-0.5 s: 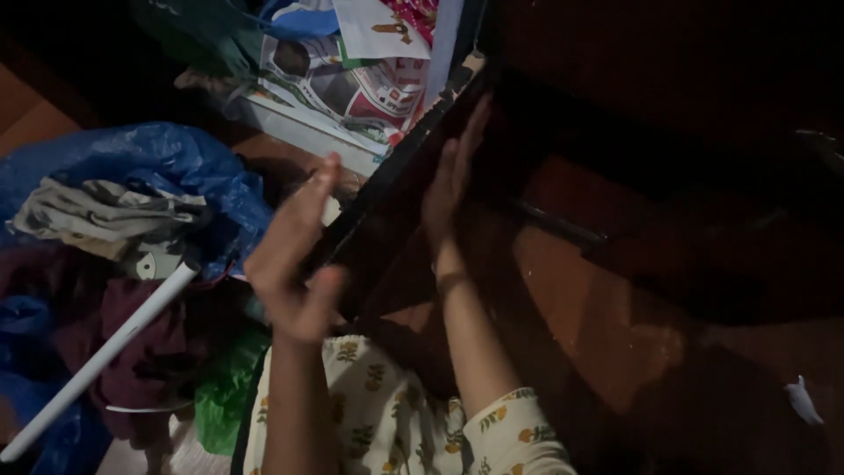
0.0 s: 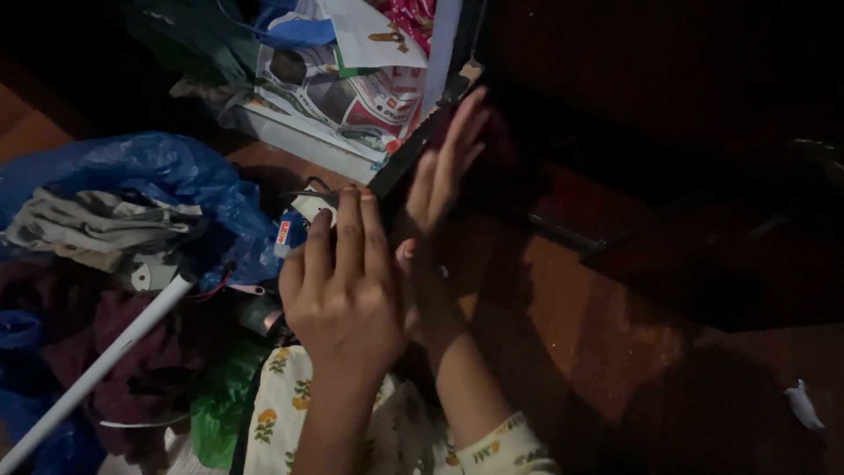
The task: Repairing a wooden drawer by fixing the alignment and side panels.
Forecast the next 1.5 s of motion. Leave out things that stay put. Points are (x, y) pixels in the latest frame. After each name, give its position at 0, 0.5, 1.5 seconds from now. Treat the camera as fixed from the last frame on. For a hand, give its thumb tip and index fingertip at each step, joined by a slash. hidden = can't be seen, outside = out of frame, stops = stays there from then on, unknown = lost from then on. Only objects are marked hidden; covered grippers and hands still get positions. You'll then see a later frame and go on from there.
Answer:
dark wooden cabinet door panel: (406, 169) (395, 157) (394, 199)
small maroon cloth: (491, 140) (476, 126) hidden
left hand: (406, 234)/(359, 189) (414, 241)/(355, 191) (381, 266)/(382, 233)
right hand: (430, 153)/(474, 103) (414, 255)/(375, 224) (376, 283)/(364, 253)

